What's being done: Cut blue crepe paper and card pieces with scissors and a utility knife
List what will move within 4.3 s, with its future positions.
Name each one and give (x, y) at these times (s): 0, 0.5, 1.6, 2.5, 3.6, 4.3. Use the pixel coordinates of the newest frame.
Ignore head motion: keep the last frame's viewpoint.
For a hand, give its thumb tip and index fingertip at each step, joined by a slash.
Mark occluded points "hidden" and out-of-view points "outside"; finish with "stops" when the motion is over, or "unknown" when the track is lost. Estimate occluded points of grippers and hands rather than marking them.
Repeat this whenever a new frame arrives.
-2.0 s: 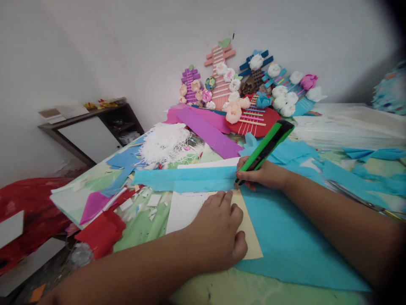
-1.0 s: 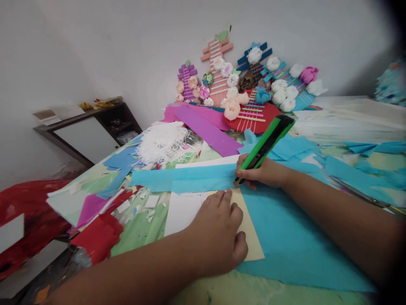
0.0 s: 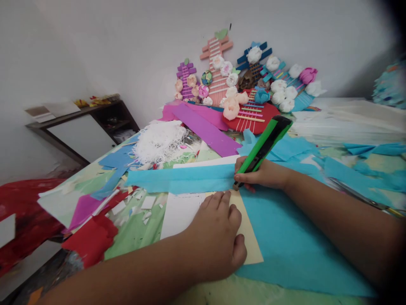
green and black utility knife: (263, 149) (265, 147) (265, 145) (235, 152) (224, 184) (223, 186)
right hand: (234, 180)/(239, 178) (236, 178)/(241, 175) (235, 176)/(240, 174) (239, 172)/(242, 173) (241, 188)/(238, 188) (240, 191)/(236, 191)

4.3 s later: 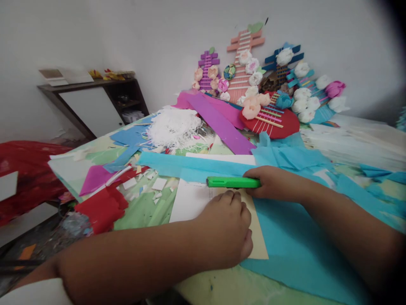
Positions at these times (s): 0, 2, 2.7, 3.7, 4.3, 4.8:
green and black utility knife: (235, 182) hidden (306, 161) (306, 156) (308, 157) (310, 160)
left hand: (252, 235)/(243, 212) (250, 232)/(243, 213) (247, 232)/(247, 209) (252, 236)/(247, 210) (252, 235)/(249, 205) (254, 235)/(251, 201)

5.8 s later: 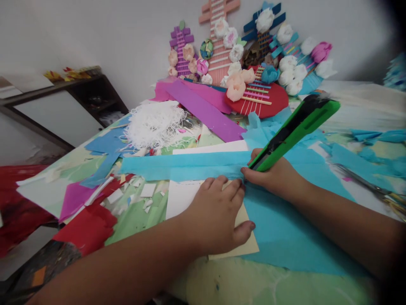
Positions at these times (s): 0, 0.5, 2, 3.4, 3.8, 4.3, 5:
green and black utility knife: (290, 135) (294, 133) (287, 133) (276, 138) (277, 137) (279, 135) (273, 139)
pale yellow card: (242, 217) (242, 217) (242, 217) (221, 194) (209, 188) (197, 189) (197, 189)
left hand: (254, 225)/(244, 188) (254, 226)/(244, 188) (253, 225)/(246, 192) (239, 259)/(252, 233) (247, 263)/(235, 235) (253, 249)/(250, 215) (252, 251)/(250, 215)

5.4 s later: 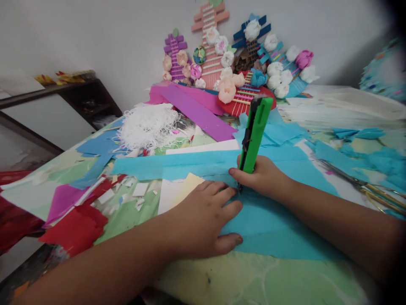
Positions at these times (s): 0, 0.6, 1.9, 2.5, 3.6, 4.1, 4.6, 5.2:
green and black utility knife: (254, 140) (255, 141) (249, 146) (266, 143) (270, 149) (269, 151) (272, 150) (276, 149)
right hand: (229, 170)/(244, 176) (230, 173)/(246, 178) (230, 180)/(245, 184) (238, 169)/(253, 181) (237, 183)/(251, 191) (237, 187)/(252, 195) (236, 189)/(252, 196) (238, 190)/(253, 197)

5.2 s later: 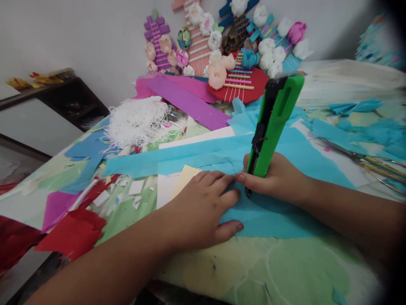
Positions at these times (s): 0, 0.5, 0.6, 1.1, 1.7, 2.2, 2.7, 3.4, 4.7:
green and black utility knife: (272, 129) (281, 129) (276, 130) (271, 136) (329, 161) (346, 170) (304, 131) (273, 145) (282, 150)
left hand: (241, 227)/(240, 195) (241, 227)/(243, 198) (240, 227)/(242, 197) (241, 225)/(243, 191) (241, 226)/(247, 189) (242, 227)/(247, 189) (246, 237)/(241, 184) (242, 231)/(240, 184) unknown
right hand: (236, 177)/(252, 181) (237, 182)/(251, 187) (236, 183)/(250, 188) (237, 182)/(252, 191) (254, 197)/(262, 200) (255, 202)/(262, 204) (251, 179)/(271, 192) (243, 189)/(255, 196) (245, 190)/(259, 198)

